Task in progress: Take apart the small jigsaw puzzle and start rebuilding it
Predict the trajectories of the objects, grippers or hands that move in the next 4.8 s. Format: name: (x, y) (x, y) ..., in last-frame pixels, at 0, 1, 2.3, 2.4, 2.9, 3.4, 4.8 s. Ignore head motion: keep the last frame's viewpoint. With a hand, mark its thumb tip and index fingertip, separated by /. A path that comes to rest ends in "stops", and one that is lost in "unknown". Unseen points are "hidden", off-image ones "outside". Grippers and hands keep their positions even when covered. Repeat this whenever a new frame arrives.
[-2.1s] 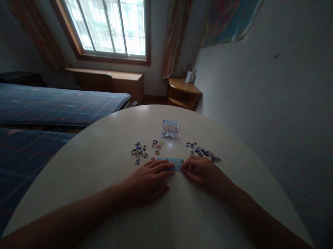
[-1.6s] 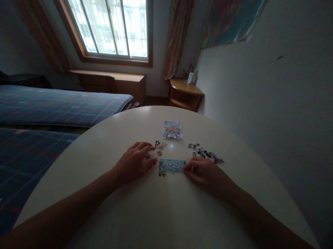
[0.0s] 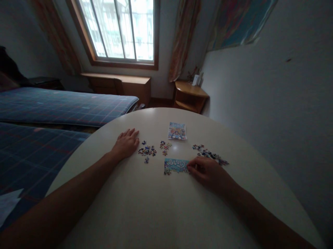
green, black and white jigsaw piece: hidden hidden (148, 146) (148, 148) (150, 147) (165, 155) (165, 178)
left hand: (137, 139)/(138, 132) (145, 130)/(148, 127) (146, 152)/(149, 147) (144, 154)/(149, 149) (146, 153)/(149, 150) (162, 157)/(164, 158) (162, 172)/(162, 169)
right hand: (190, 168)/(188, 170) (194, 158)/(191, 153) (197, 156)/(196, 147) (196, 156)/(196, 147) (197, 156)/(196, 148) (196, 156)/(196, 147) (186, 177)/(177, 169)

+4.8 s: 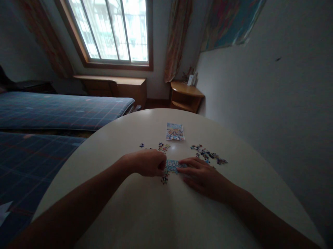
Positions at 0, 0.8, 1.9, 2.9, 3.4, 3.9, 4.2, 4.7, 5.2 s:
green, black and white jigsaw piece: (164, 181) (163, 182) (166, 188) (170, 183) stops
dark blue and orange jigsaw piece: hidden hidden hidden hidden hidden (138, 153) (140, 153) (151, 157) (155, 169)
left hand: (161, 175)/(161, 171) (163, 174)/(164, 144) (168, 179)/(167, 144) (169, 180)/(168, 144) (153, 155)/(158, 142) (136, 159)/(138, 153) (137, 159)/(138, 154) (151, 156)/(153, 158) (144, 159)/(147, 156)
right hand: (186, 179)/(177, 171) (176, 211)/(163, 189) (170, 191)/(169, 188) (176, 184)/(171, 185) (183, 179)/(176, 175) stops

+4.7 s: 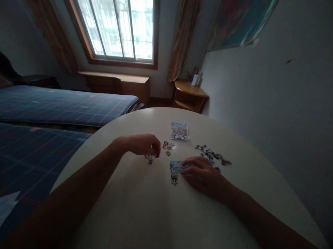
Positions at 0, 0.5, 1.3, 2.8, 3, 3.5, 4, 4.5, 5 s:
dark blue and orange jigsaw piece: (157, 155) (159, 167) stops
left hand: (156, 154)/(157, 156) (149, 156)/(151, 154) (145, 159)/(149, 154) (156, 158)/(157, 157) (156, 143)/(155, 144) (146, 131)/(148, 128) stops
right hand: (188, 176)/(182, 175) (187, 176)/(182, 175) (187, 176)/(182, 174) (187, 180)/(177, 169) (187, 180)/(177, 169) (186, 180)/(177, 169) (203, 156)/(199, 150) (215, 154)/(210, 152) (221, 160)/(220, 159)

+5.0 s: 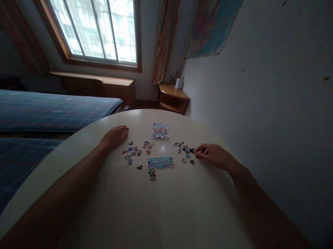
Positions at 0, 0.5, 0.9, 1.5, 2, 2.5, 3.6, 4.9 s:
right hand: (196, 153)/(195, 153) (194, 150)/(192, 148) (200, 151)/(194, 147) (203, 150)/(195, 144) (202, 150)/(195, 142) (190, 149)/(188, 148) (190, 147)/(187, 146) (180, 153)/(177, 149)

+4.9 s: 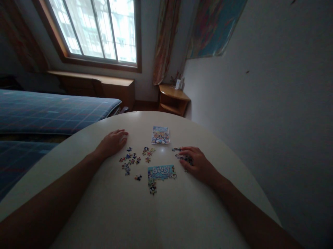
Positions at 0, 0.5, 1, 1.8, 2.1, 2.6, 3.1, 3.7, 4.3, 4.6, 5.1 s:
right hand: (182, 161)/(178, 155) (179, 163)/(176, 151) (181, 160)/(177, 154) (199, 153)/(191, 147) (195, 154)/(189, 149) (191, 155)/(189, 154) (192, 156)/(190, 155) (191, 157)/(190, 155) (195, 151)/(194, 151) (186, 153)/(182, 148) (184, 158)/(180, 156)

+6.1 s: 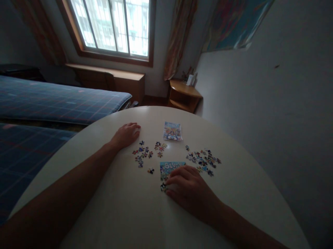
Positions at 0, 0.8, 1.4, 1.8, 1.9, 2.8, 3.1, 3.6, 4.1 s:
blue and white jigsaw piece: (166, 187) (168, 183) (166, 184) (194, 154) (203, 152) hidden hidden hidden hidden
dark multicolored jigsaw piece: hidden hidden hidden hidden hidden (198, 152) (178, 172) (164, 192) (163, 190)
right hand: (169, 190)/(167, 185) (167, 183)/(167, 181) (167, 186)/(165, 185) (196, 155)/(192, 153) (203, 151)/(202, 150) (199, 153)/(196, 151) (179, 170)/(179, 169) (165, 193)/(158, 187) (164, 191)/(159, 182)

